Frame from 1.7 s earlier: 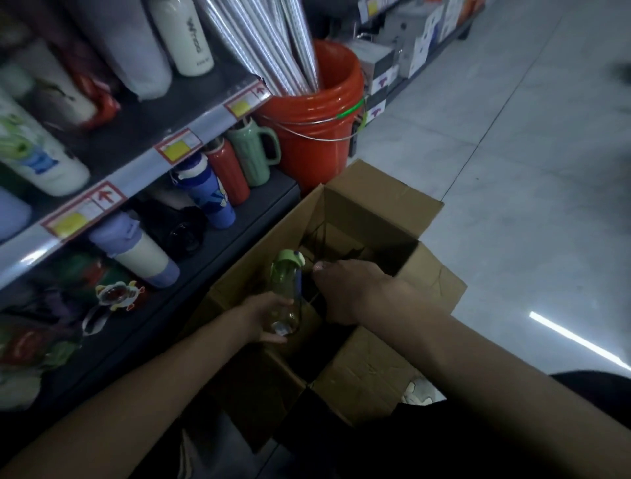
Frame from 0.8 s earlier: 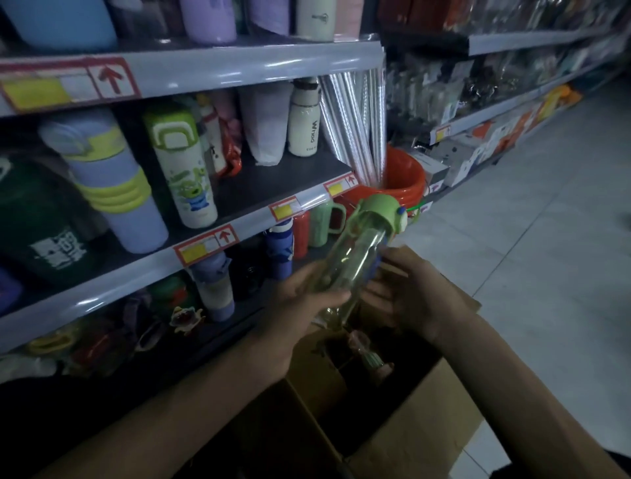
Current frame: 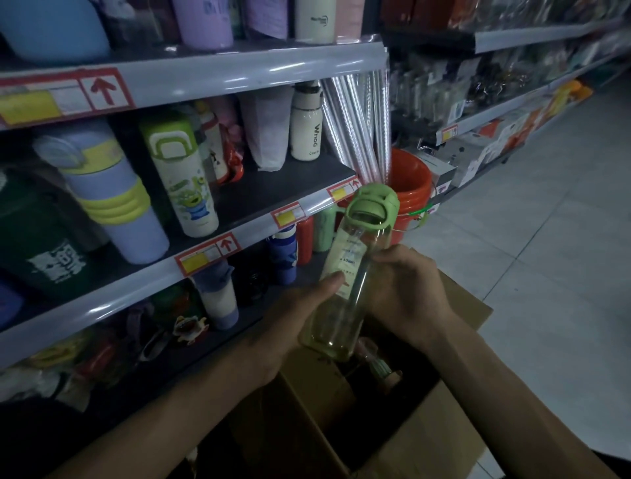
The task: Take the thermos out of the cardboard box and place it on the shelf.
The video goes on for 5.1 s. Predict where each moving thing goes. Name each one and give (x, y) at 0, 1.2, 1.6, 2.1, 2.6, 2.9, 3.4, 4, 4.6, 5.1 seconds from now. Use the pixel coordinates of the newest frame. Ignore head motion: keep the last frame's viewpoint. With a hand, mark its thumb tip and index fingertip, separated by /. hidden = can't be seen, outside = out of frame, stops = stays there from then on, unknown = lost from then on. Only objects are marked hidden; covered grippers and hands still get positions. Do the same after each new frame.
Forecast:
clear bottle with green lid: (350, 272) (328, 230) (303, 186) (283, 155) (263, 149) (256, 151) (252, 153) (246, 157) stops
left hand: (343, 287)/(347, 302) (310, 264)/(302, 232) (281, 231)/(269, 196) (262, 197)/(250, 159) (259, 178)/(235, 148) (258, 180)/(231, 151) (257, 181)/(236, 168) (299, 268)/(289, 219) (350, 376)/(356, 338) (369, 389)/(388, 359)
right hand: (365, 255)/(346, 243) (304, 248)/(323, 235) (271, 222)/(282, 205) (259, 191)/(270, 163) (247, 173)/(255, 130) (236, 165)/(259, 144) (251, 177)/(276, 150) (340, 275)/(349, 202) (406, 407)/(398, 351) (434, 443)/(429, 422)

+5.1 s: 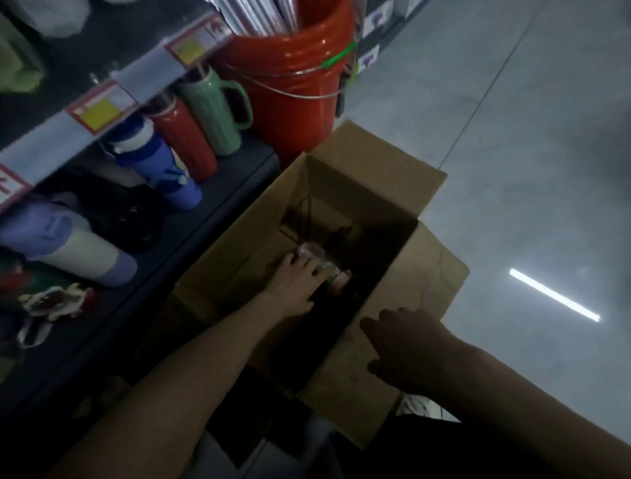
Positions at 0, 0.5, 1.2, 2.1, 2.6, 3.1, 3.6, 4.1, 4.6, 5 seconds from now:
clear pink bottle with mint handle: (323, 267) (321, 269) (284, 251) (91, 174) outside outside outside outside outside outside
left hand: (312, 301)/(330, 264) (323, 290)/(342, 268) (288, 282)/(276, 243) outside/(33, 127) outside outside outside outside (1, 20)/outside outside
right hand: (369, 355)/(367, 330) (382, 344)/(379, 326) (361, 319)/(355, 302) (127, 200)/(119, 170) outside/(18, 181) outside (17, 74)/outside (15, 19)/outside (33, 37)/outside (52, 50)/outside

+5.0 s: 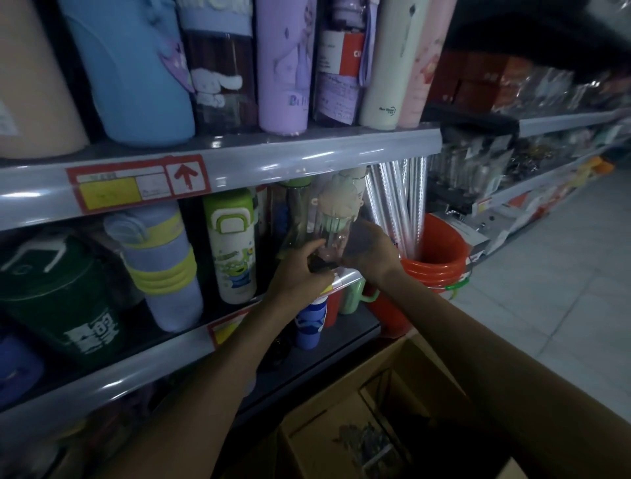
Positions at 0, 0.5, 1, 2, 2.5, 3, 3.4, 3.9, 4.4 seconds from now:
left hand: (336, 273)/(327, 244) (325, 325)/(313, 268) (258, 472)/(248, 381) unknown
right hand: (333, 259)/(350, 235) (358, 319)/(385, 258) (324, 446)/(347, 309) unknown

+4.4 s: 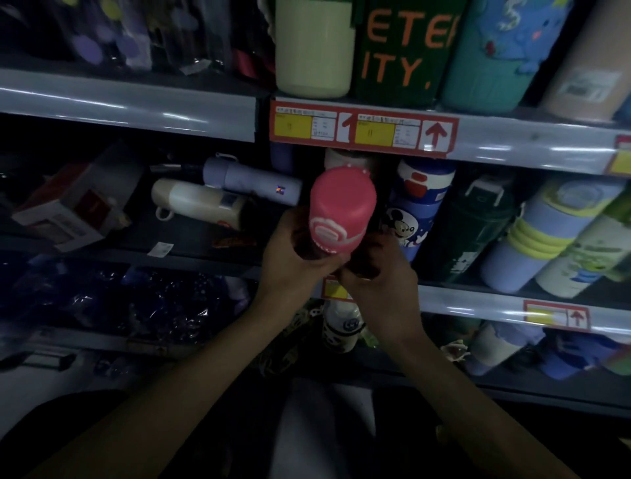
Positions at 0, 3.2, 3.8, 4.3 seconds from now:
pink HELLO thermos: (341, 217) (370, 291) (349, 220) (322, 203)
white tumbler with handle: (350, 160) (324, 186) (331, 182) (331, 182)
left hand: (346, 258)/(320, 215) (324, 214)/(298, 189) (300, 237)/(311, 230) (292, 233)/(295, 223)
right hand: (337, 266)/(354, 245) (342, 333)/(360, 295) (317, 262)/(343, 222) (299, 236)/(331, 208)

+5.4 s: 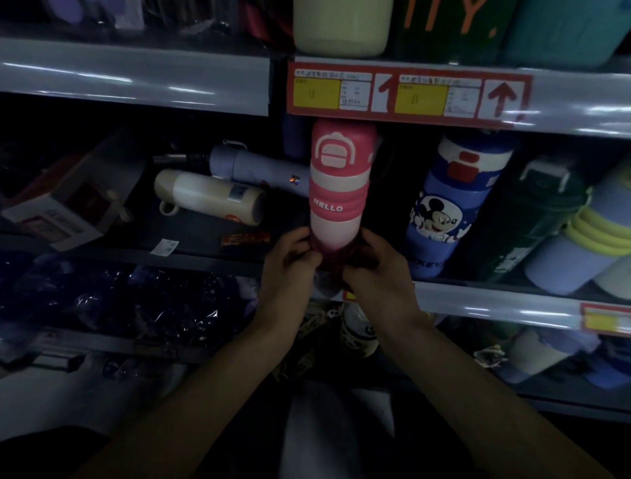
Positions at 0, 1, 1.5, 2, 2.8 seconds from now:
blue Mickey Mouse thermos: (450, 205) (450, 205) (450, 205) (446, 209) (466, 234)
left hand: (314, 257)/(316, 228) (332, 260)/(323, 229) (319, 254)/(325, 235) (432, 238)/(434, 196) (466, 267)/(437, 227)
right hand: (341, 269)/(337, 241) (340, 286)/(334, 242) (390, 280)/(391, 242) (467, 261)/(485, 227) (451, 270)/(491, 223)

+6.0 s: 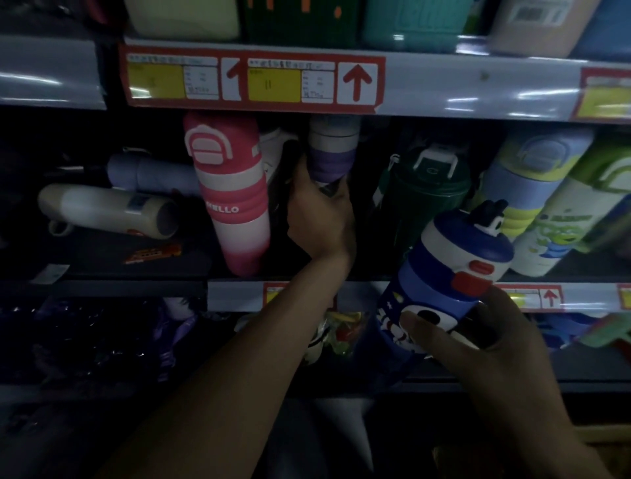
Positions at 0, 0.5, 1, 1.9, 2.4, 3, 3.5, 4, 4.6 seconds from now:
blue Mickey Mouse thermos: hidden hidden (416, 236) (321, 197) (311, 194) (313, 194) (319, 197) stops

